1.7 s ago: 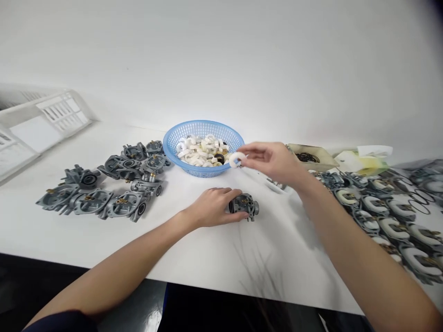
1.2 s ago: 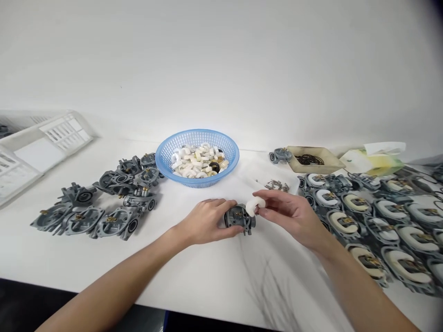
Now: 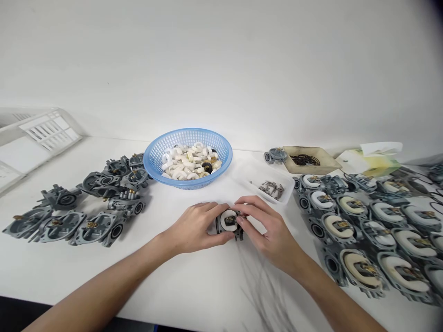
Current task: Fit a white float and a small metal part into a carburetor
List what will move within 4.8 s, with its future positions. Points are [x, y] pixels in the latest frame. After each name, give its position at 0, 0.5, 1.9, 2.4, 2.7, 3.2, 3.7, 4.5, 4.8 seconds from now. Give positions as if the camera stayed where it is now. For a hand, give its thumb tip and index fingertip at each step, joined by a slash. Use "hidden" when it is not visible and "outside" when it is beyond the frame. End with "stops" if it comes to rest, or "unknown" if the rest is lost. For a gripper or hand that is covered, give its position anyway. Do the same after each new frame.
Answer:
right hand: [242, 218]/[230, 209] [234, 232]/[229, 214] [243, 221]/[235, 219] [242, 224]/[235, 223] [243, 223]/[235, 221] [241, 226]/[233, 222] [241, 227]/[233, 223] [240, 227]/[233, 225] [248, 202]/[244, 197]

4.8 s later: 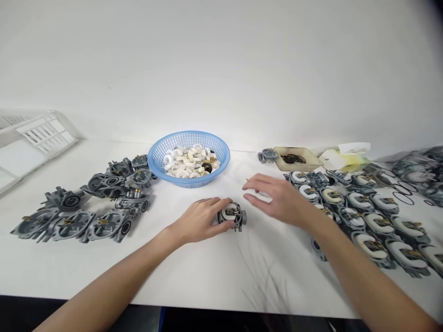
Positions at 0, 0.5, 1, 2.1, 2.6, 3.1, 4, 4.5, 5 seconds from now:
small metal pin: hidden hidden hidden hidden hidden [264, 178] [239, 205] stops
right hand: [247, 194]/[243, 191] [267, 173]/[263, 167] [268, 185]/[267, 181] [270, 189]/[271, 187] [262, 184]/[263, 179] [267, 178]/[271, 183] [241, 206]/[241, 205] [242, 206]/[240, 205] [241, 203]/[239, 202]

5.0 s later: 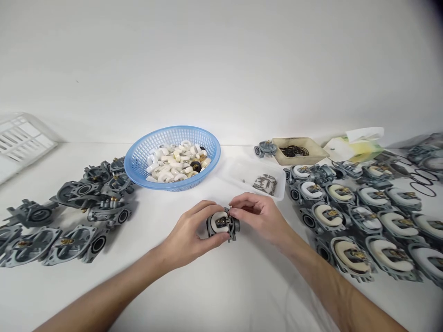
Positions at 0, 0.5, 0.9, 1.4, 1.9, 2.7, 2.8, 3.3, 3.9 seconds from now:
right hand: [230, 210]/[229, 207] [229, 208]/[229, 207] [231, 206]/[227, 209] [235, 224]/[223, 206] [232, 225]/[224, 210] [232, 228]/[227, 217] stops

